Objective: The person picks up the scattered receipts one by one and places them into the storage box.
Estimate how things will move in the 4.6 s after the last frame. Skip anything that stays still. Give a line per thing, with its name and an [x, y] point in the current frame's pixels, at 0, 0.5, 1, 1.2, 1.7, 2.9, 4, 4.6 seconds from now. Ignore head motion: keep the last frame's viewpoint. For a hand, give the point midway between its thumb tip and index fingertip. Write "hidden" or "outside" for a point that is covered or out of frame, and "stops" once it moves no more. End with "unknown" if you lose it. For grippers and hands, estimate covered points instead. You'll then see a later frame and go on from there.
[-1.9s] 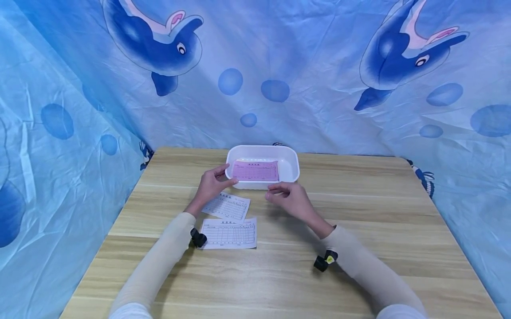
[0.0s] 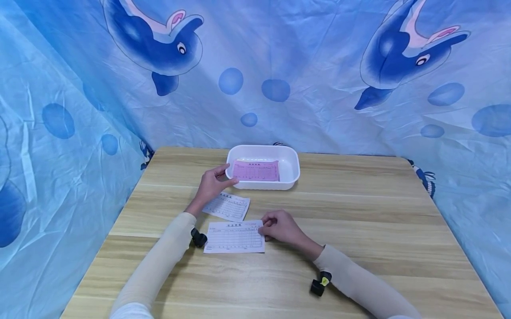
white printed receipt: [235, 237] [245, 237] [252, 220] [254, 213] [262, 191] [262, 158] [255, 168] [256, 171]
right hand: [254, 231] [263, 227] [273, 211] [275, 204] [284, 182] [281, 152] [270, 159] [273, 152]

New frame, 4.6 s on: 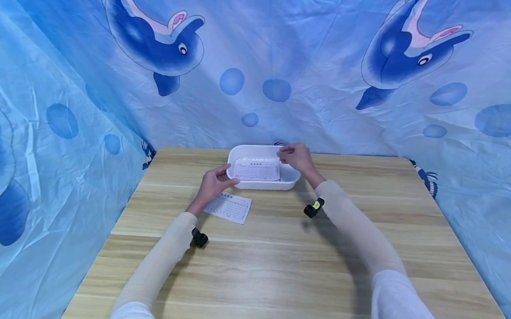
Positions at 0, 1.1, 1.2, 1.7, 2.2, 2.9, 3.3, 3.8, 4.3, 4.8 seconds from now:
white printed receipt: [228, 208] [228, 208] [228, 208] [228, 208] [227, 208] [226, 207] [229, 205] [241, 210] [252, 207] [258, 199]
right hand: [274, 153] [254, 193] [252, 196] [246, 201] [243, 202] [242, 205] [249, 203] [260, 200] [272, 195] [279, 182]

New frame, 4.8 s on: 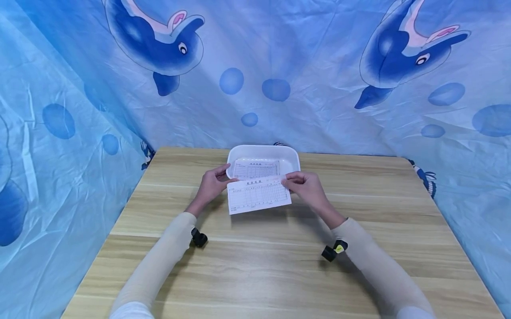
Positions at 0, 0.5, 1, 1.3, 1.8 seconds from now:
white printed receipt: [259, 195] [263, 170] [263, 153] [261, 156] [258, 163]
right hand: [279, 181] [285, 160] [284, 147] [280, 148] [274, 154]

